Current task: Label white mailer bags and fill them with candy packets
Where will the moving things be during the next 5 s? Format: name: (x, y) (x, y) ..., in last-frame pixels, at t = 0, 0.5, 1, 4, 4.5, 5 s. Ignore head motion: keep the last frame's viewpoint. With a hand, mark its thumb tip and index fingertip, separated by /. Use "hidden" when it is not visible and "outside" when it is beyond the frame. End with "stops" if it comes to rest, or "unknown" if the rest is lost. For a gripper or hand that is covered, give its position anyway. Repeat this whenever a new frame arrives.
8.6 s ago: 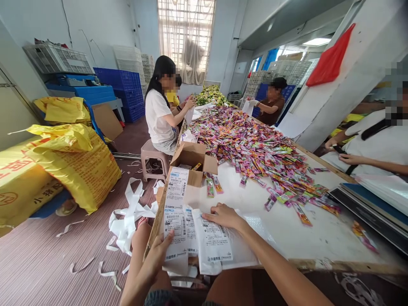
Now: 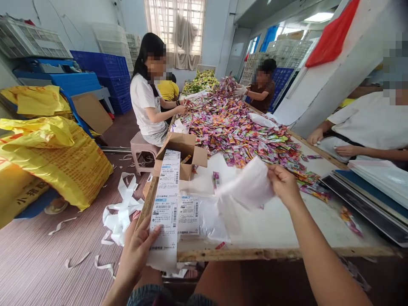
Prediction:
strip of shipping labels: hidden (180, 202) hidden (183, 189) stops
white mailer bag: (246, 189) (236, 224) (236, 224) hidden hidden hidden
white mailer bag: hidden hidden hidden outside outside (349, 147)
right hand: (260, 174)/(258, 176) (203, 219)/(200, 201) (260, 224)/(256, 227) outside outside (324, 178)/(318, 179)

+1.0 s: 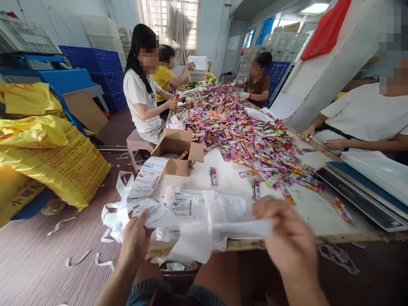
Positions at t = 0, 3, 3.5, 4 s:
white mailer bag: hidden outside (407, 181) (339, 136)
right hand: (252, 212)/(248, 215) outside outside (315, 167)/(310, 169)

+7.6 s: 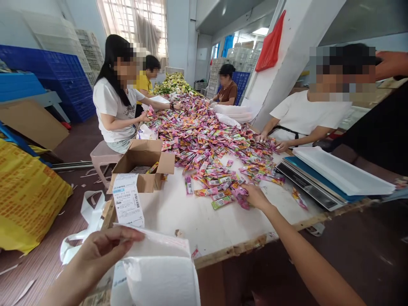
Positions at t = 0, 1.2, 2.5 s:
white mailer bag: (159, 270) (185, 289) hidden
left hand: (135, 239)/(140, 241) (170, 271)/(182, 258) unknown

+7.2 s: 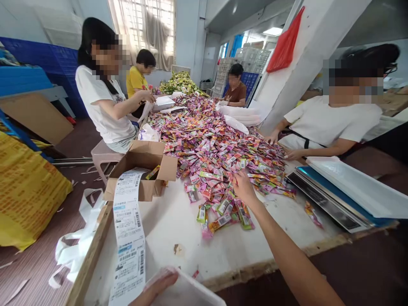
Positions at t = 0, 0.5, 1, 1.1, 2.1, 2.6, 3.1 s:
white mailer bag: hidden hidden (192, 303) (195, 302) outside outside hidden
bunch of red candy packets: (233, 178) (227, 176) (204, 185) (203, 188) outside outside outside
right hand: (230, 181)/(226, 181) (222, 174)/(221, 175) (211, 192)/(207, 184) (208, 188)/(206, 181) outside outside outside

